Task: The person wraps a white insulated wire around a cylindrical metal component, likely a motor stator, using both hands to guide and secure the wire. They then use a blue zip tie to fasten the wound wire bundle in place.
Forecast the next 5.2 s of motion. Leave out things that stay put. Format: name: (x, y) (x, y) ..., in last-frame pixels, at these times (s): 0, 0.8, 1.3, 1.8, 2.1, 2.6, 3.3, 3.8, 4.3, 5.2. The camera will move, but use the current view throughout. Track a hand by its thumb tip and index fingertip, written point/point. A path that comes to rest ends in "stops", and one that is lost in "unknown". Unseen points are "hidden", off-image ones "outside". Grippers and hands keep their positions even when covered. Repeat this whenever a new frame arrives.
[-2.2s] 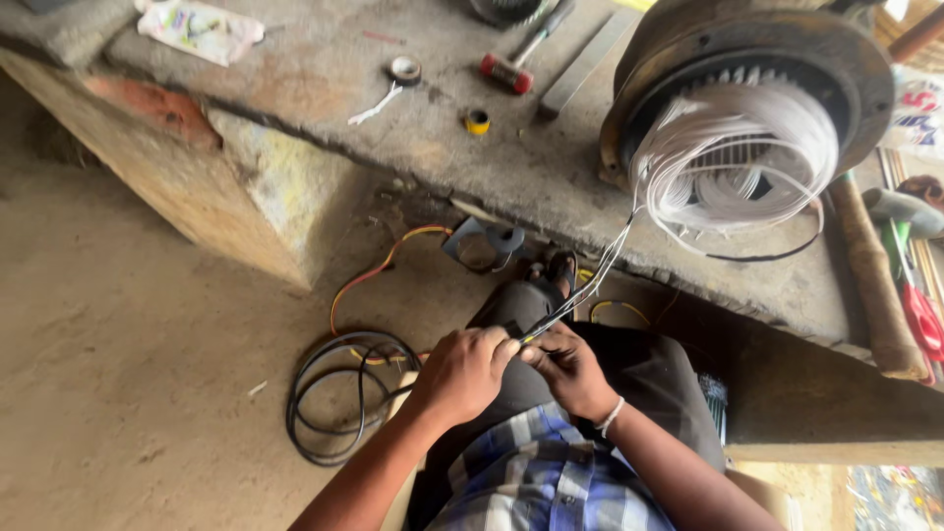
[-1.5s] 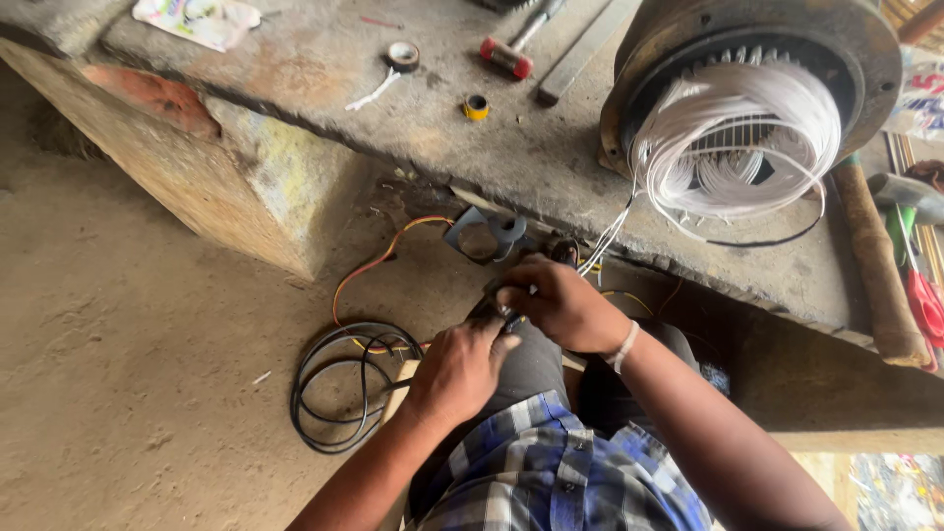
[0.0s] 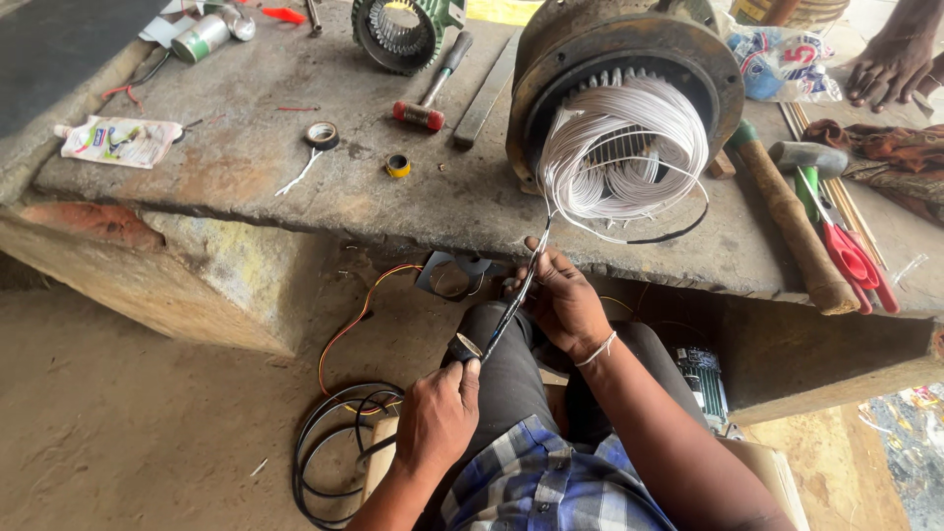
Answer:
black electrical tape roll: (463, 351) (464, 351) (455, 345) (452, 345) (452, 347) (486, 380) (491, 376) (494, 374) (481, 362) (456, 338)
black cable spliced to white lead wires: (506, 317) (505, 323) (494, 328) (493, 322) (488, 326) (495, 328) (502, 330) (503, 327) (501, 327) (491, 317)
left hand: (476, 361)/(465, 386) (475, 365)/(466, 387) (463, 359)/(461, 378) (456, 344)/(447, 379) (459, 366)/(453, 369) (463, 362)/(457, 362) (468, 335)/(456, 369) (472, 365)/(469, 353) (470, 332)/(459, 364) (481, 347)/(465, 374)
right hand: (542, 259)/(524, 247) (542, 261)/(523, 276) (521, 291)/(504, 298) (481, 360)/(467, 346) (472, 363)/(470, 353) (495, 391)/(500, 391) (484, 368)/(492, 361) (501, 388)/(508, 386) (499, 361)/(505, 358) (461, 320)/(459, 311)

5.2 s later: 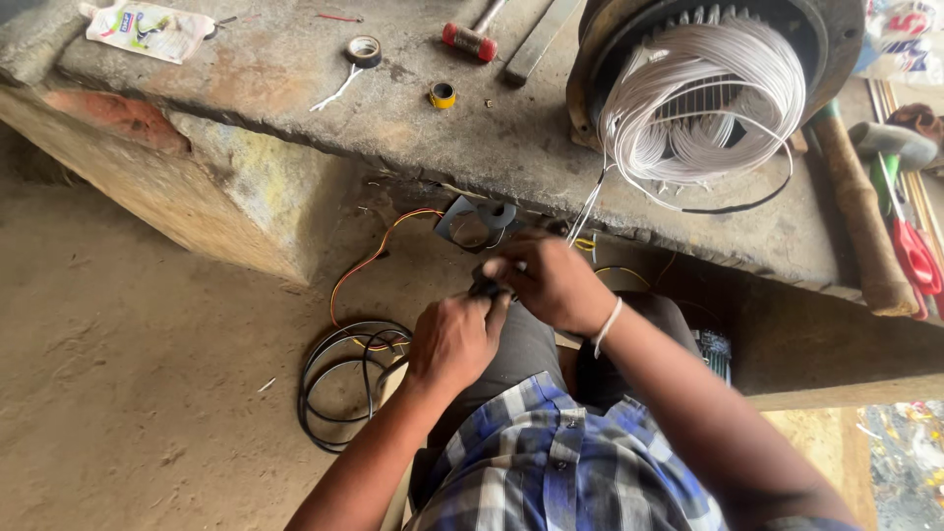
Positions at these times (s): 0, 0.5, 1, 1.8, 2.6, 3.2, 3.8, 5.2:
black electrical tape roll: (484, 283) (481, 271) (462, 215) (474, 251) (473, 254) (480, 264) (511, 312) (492, 275)
black cable spliced to white lead wires: (521, 268) (511, 272) (501, 228) (499, 263) (498, 262) (518, 263) (520, 267) (505, 284)
left hand: (506, 297)/(485, 322) (501, 289)/(480, 295) (464, 244)/(456, 233) (474, 277)/(463, 275) (480, 281)/(466, 274) (482, 284)/(475, 293) (483, 296)/(480, 279) (505, 304)/(487, 287)
right hand: (493, 265)/(490, 256) (525, 270)/(518, 243) (540, 232)/(522, 205) (536, 263)/(504, 239) (524, 257)/(507, 238) (483, 289)/(481, 280) (511, 338)/(518, 336) (492, 263)/(498, 267)

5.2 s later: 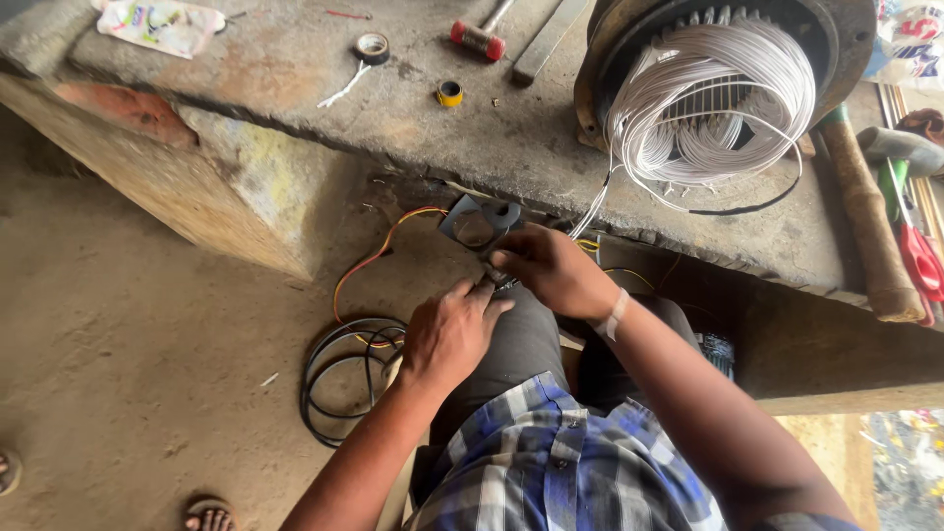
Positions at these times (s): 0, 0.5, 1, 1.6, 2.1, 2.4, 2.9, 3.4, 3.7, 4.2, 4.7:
black electrical tape roll: (494, 274) (509, 288) (522, 300) hidden hidden hidden hidden hidden hidden (494, 277) (505, 264)
black cable spliced to white lead wires: (507, 283) (538, 262) (528, 264) (520, 274) (531, 269) (544, 266) (538, 244) (537, 247) (531, 253) (514, 278) (540, 258)
left hand: (507, 304)/(489, 287) (505, 262)/(488, 293) (499, 282)/(489, 286) (512, 272)/(486, 288) (509, 289)/(494, 292) (501, 302)/(502, 293) (511, 249)/(498, 267) (515, 248)/(501, 266) (510, 272)/(499, 278) (520, 288)/(493, 302) (516, 274)/(505, 297)
right hand: (495, 262)/(501, 267) (514, 293)/(518, 290) (527, 323)/(533, 320) (517, 236)/(519, 225) (518, 297)/(522, 292) (540, 301)/(545, 308) (544, 264)/(551, 265) (517, 265)/(514, 260) (516, 272)/(516, 265) (493, 251)/(500, 252) (514, 279)/(515, 276)

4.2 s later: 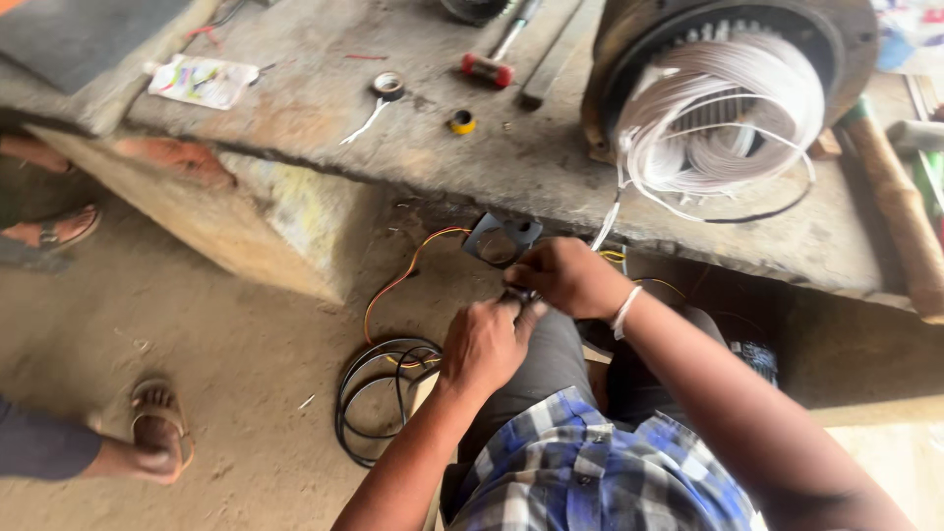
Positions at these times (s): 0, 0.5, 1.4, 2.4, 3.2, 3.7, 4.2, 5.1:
black cable spliced to white lead wires: (535, 296) (560, 276) (545, 291) (543, 298) (577, 271) hidden hidden (548, 279)
left hand: (541, 307)/(515, 321) (536, 293)/(526, 316) (543, 297)/(517, 319) (549, 314)/(532, 305) (550, 292)/(538, 319) (535, 260)/(527, 286) (533, 241)/(522, 267) (547, 299)/(535, 301)
right hand: (512, 271)/(520, 271) (536, 298)/(536, 295) (524, 256)/(526, 259) (532, 269)/(538, 270) (609, 232)/(583, 226) (574, 169)/(587, 160) (550, 198)/(560, 195) (539, 266)/(532, 268)

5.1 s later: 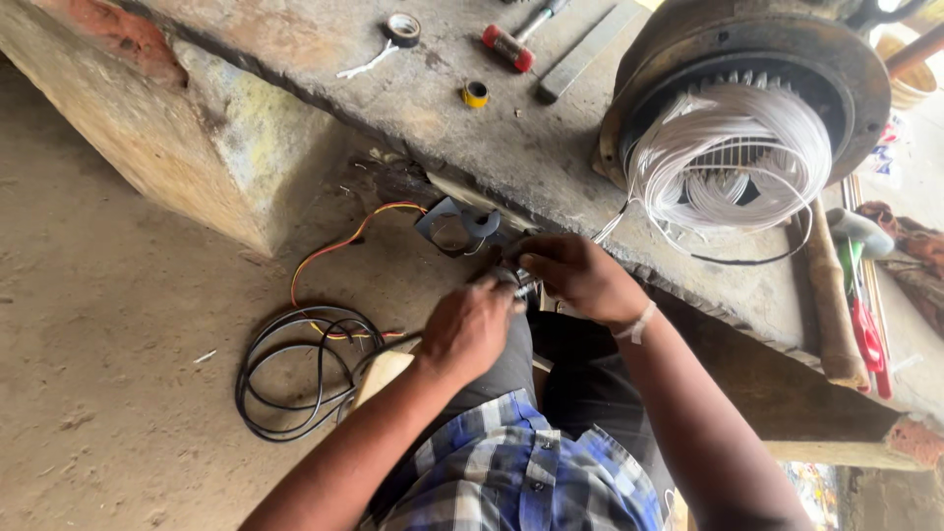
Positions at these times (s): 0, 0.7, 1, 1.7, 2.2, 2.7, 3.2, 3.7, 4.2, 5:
black electrical tape roll: (506, 277) (522, 267) (549, 309) (550, 307) (551, 305) (525, 267) (539, 287) (552, 306) (512, 263) (540, 291)
black cable spliced to white lead wires: (529, 280) (555, 272) (560, 268) (564, 277) (560, 270) (538, 283) (548, 269) (545, 275) (548, 278) (553, 282)
left hand: (523, 300)/(509, 299) (539, 289)/(518, 298) (530, 286)/(517, 291) (545, 270)/(525, 299) (535, 288)/(520, 291) (526, 301)/(518, 296) (526, 293)/(523, 271) (534, 287)/(530, 267) (537, 295)/(535, 274) (535, 295)/(538, 267)
right hand: (527, 266)/(517, 265) (537, 275)/(533, 276) (558, 320)/(560, 325) (548, 299)/(544, 295) (560, 322)/(562, 320) (529, 244)/(531, 259) (557, 249)/(562, 254) (556, 320)/(559, 324) (518, 235)/(528, 240) (536, 301)/(535, 300)

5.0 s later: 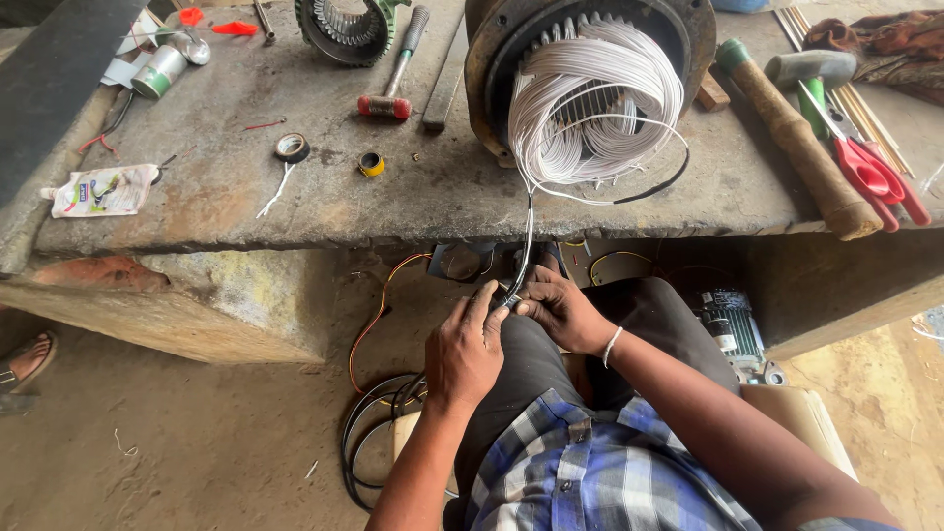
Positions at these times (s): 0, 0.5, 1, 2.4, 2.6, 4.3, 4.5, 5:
black tape roll with white core: (292, 148) (292, 148) (292, 148) (292, 148) (292, 148) (307, 182) (461, 327) (527, 357)
black cable spliced to white lead wires: (516, 286) (509, 278) (489, 273) (499, 278) (489, 265) (474, 284) stops
left hand: (502, 308)/(493, 282) (488, 301)/(485, 284) (474, 297)/(473, 287) (491, 273)/(496, 273) (473, 265)/(467, 262) (286, 162)/(304, 164) (427, 298)/(444, 308) (523, 363)/(505, 342)
right hand: (512, 310)/(513, 307) (515, 312)/(516, 313) (554, 313)/(526, 295) (507, 306)/(503, 294) (509, 383)/(510, 356) unknown

